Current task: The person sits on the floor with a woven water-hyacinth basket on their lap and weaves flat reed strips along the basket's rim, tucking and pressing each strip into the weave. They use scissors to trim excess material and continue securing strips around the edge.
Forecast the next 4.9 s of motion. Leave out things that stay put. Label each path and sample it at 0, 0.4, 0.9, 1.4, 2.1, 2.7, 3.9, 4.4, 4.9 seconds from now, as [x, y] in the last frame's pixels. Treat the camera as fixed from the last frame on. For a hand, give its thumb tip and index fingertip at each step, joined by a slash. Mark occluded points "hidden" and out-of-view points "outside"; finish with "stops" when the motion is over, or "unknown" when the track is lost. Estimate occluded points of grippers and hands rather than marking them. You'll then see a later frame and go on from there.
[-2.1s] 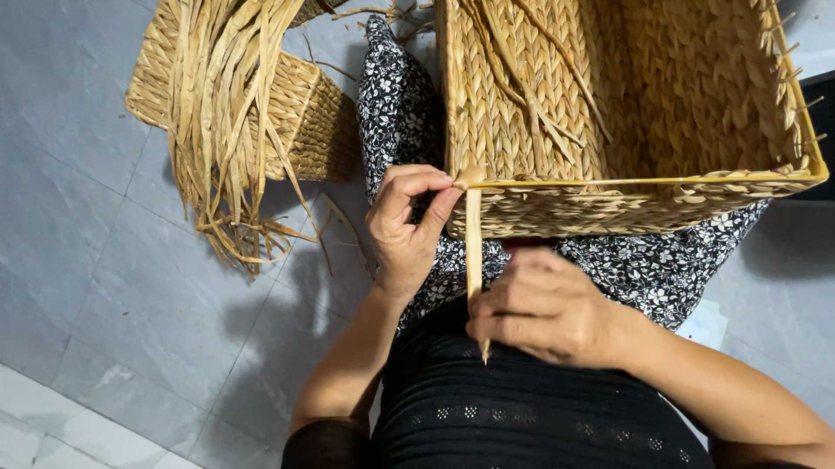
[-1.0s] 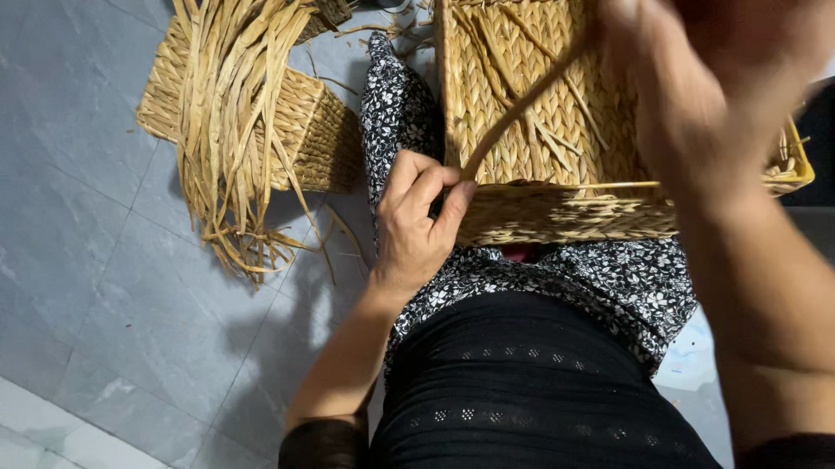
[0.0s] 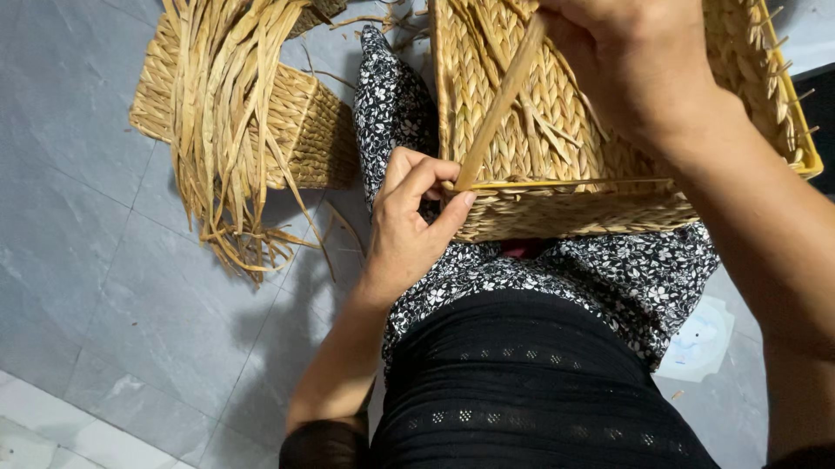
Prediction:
large rectangular woven basket with yellow rim: [607, 124] [614, 106] [615, 107] [611, 107] [617, 104] [617, 102] [614, 112] stops
flat reed strip: [502, 102] [493, 143] [480, 147] [482, 162] [482, 146] [494, 271] [496, 120] [495, 138] [489, 144]
left hand: [469, 196]/[457, 176] [470, 202]/[461, 181] [466, 201]/[447, 172] [456, 206]/[451, 180] [464, 179]/[455, 176] [463, 194]/[459, 174] [481, 192]/[484, 184] [488, 194]/[474, 182] [484, 194]/[469, 179]
right hand: [536, 13]/[527, 5] [490, 129]/[474, 141] [470, 145]/[460, 143] [478, 175]/[467, 164] [478, 230]/[479, 225] [495, 256]/[476, 243] [517, 78]/[513, 58] [503, 109]/[495, 104] [499, 125]/[496, 122]

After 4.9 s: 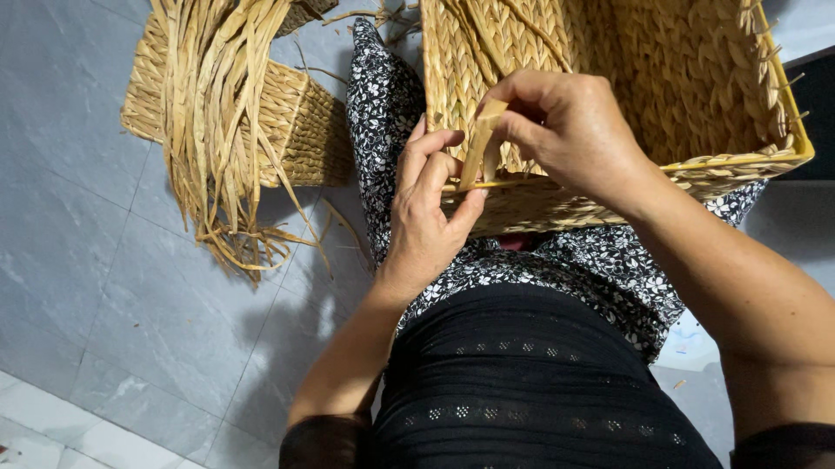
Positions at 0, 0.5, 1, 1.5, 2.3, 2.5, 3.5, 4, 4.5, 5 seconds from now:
flat reed strip: [483, 137] [479, 153] [482, 150] [522, 233] [506, 280] [493, 178] [492, 144] [488, 151] [494, 152] [513, 237]
left hand: [479, 188]/[463, 173] [481, 191]/[462, 176] [462, 173]/[461, 178] [473, 166]/[465, 172] [463, 187]/[485, 170] [458, 189]/[483, 164] [484, 188]/[470, 170] [475, 191]/[462, 169] [477, 174]/[471, 173] [481, 175]/[476, 162]
right hand: [492, 117]/[489, 115] [482, 151]/[479, 148] [491, 216]/[492, 194] [534, 239]/[518, 217] [497, 284]/[477, 265] [491, 172]/[484, 158] [500, 123]/[483, 110] [494, 139]/[475, 121] [503, 205]/[510, 192] [563, 256]/[545, 246]

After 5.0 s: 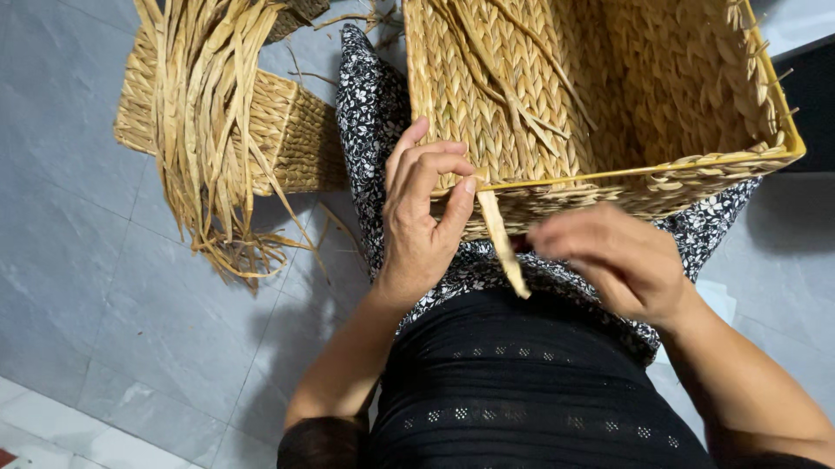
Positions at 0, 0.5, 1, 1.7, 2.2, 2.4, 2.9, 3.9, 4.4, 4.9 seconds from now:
flat reed strip: [502, 242] [525, 254] [513, 265] [494, 136] [494, 152] [493, 159] [492, 159] [497, 157] [526, 227] [535, 249]
left hand: [469, 181]/[463, 169] [473, 195]/[478, 175] [478, 200]/[487, 181] [489, 185]/[483, 180] [493, 196]/[473, 188] [491, 195]/[474, 184] [491, 193]/[474, 180] [479, 174]/[473, 181] [488, 176]/[478, 178] [478, 193]/[496, 180]
right hand: [553, 261]/[534, 252] [520, 270]/[513, 251] [518, 276]/[496, 262] [512, 109]/[501, 90] [509, 139]/[503, 126] [508, 150]/[499, 139] [502, 159]/[496, 149] [508, 199]/[503, 194] [509, 232]/[503, 217] [524, 258]/[509, 243]

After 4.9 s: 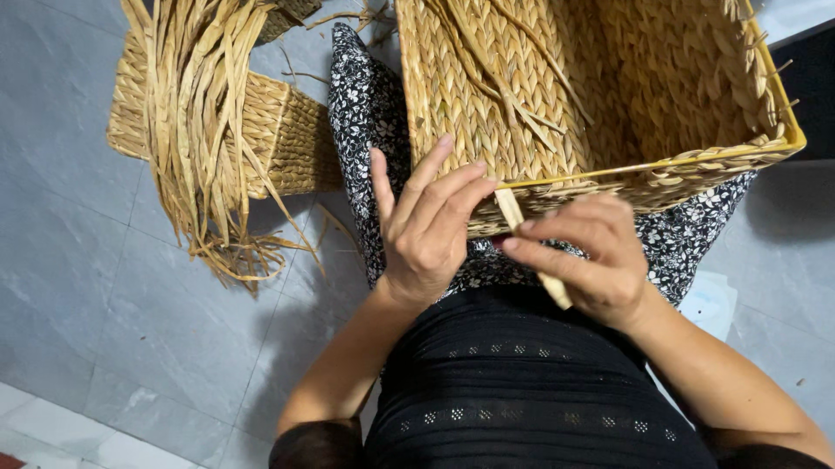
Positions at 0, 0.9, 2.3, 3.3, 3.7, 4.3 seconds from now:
flat reed strip: [532, 248] [499, 150] [491, 176] [538, 214] [513, 180] [505, 155]
left hand: [474, 191]/[491, 178] [494, 193]/[479, 180] [490, 188]/[475, 178] [479, 191]/[505, 179] [495, 191]/[496, 174] [506, 188]/[488, 178]
right hand: [522, 256]/[505, 242] [515, 119]/[499, 108] [500, 174]/[493, 168] [586, 234]/[588, 234] [527, 167]/[543, 154] [520, 139]/[509, 125]

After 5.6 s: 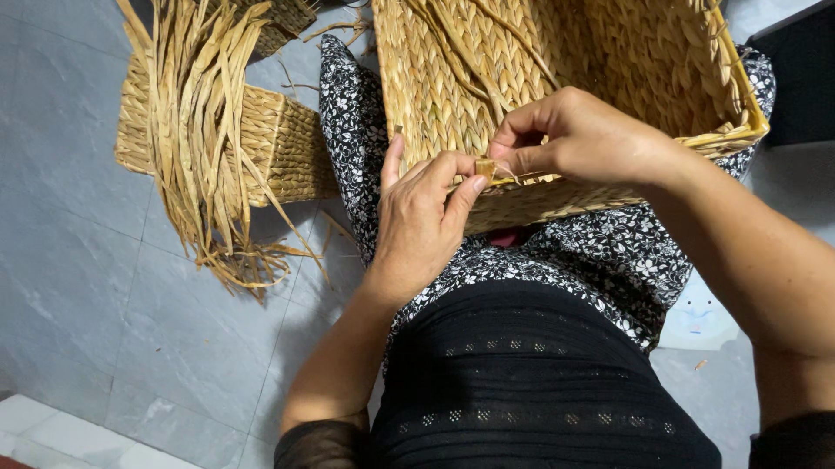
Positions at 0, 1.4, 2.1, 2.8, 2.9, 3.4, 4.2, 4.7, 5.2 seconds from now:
flat reed strip: [485, 169] [519, 196] [504, 156] [493, 172] [493, 172] [504, 182] [517, 174] [523, 154] [527, 176]
left hand: [481, 178]/[470, 176] [485, 184]/[488, 174] [495, 184]/[484, 177] [494, 188]/[472, 166] [494, 189]/[474, 167] [496, 178]/[487, 169] [492, 185]/[500, 171] [514, 168]/[503, 173] [537, 163]/[532, 159]
right hand: [502, 170]/[501, 167] [541, 207]/[547, 210] [534, 146]/[500, 135] [500, 165]/[496, 152] [500, 167]/[498, 155] [522, 176]/[517, 155] [537, 157]/[548, 153] [593, 122]/[589, 119] [575, 155]/[586, 117]

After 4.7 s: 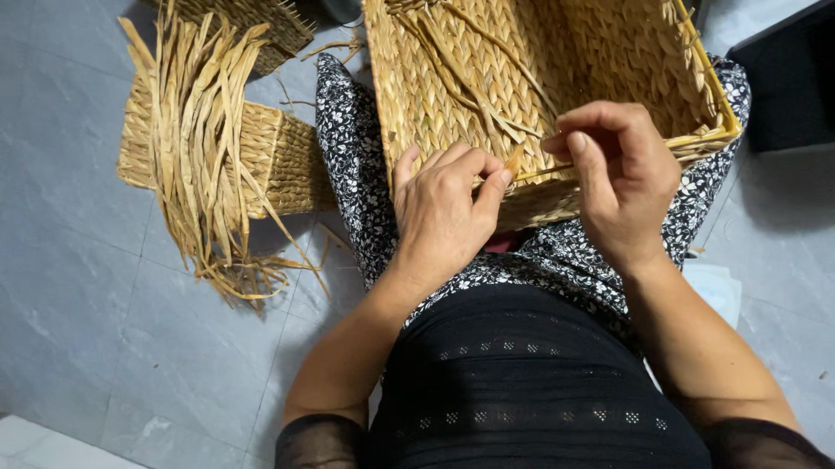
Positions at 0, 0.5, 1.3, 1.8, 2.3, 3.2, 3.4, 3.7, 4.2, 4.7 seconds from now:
large rectangular woven basket with yellow rim: [548, 94] [548, 91] [527, 83] [512, 72] [519, 69] [525, 78] [524, 91] [532, 101] stops
flat reed strip: [514, 160] [518, 181] [525, 216] [524, 211] [529, 210] [489, 200] [477, 196] [483, 202] [493, 214] [495, 211]
long dried reed strip: [463, 81] [463, 81] [463, 81] [465, 81] [481, 57] outside [799, 177] [710, 247] [582, 200] [578, 201]
left hand: [505, 174]/[495, 180] [527, 169]/[522, 165] [511, 211]/[516, 203] [505, 209]/[514, 200] [511, 204]/[518, 197] [468, 189]/[486, 188] [457, 181]/[467, 182] [485, 193]/[489, 185] [480, 187]/[480, 154] [485, 184]/[484, 163]
right hand: [580, 129]/[575, 126] [563, 161]/[572, 124] [560, 172]/[547, 149] [505, 142]/[474, 140] [477, 57]/[445, 49] outside [732, 118]/[715, 111] [694, 249]/[687, 244] [595, 198]/[599, 188] [577, 201]/[583, 184]

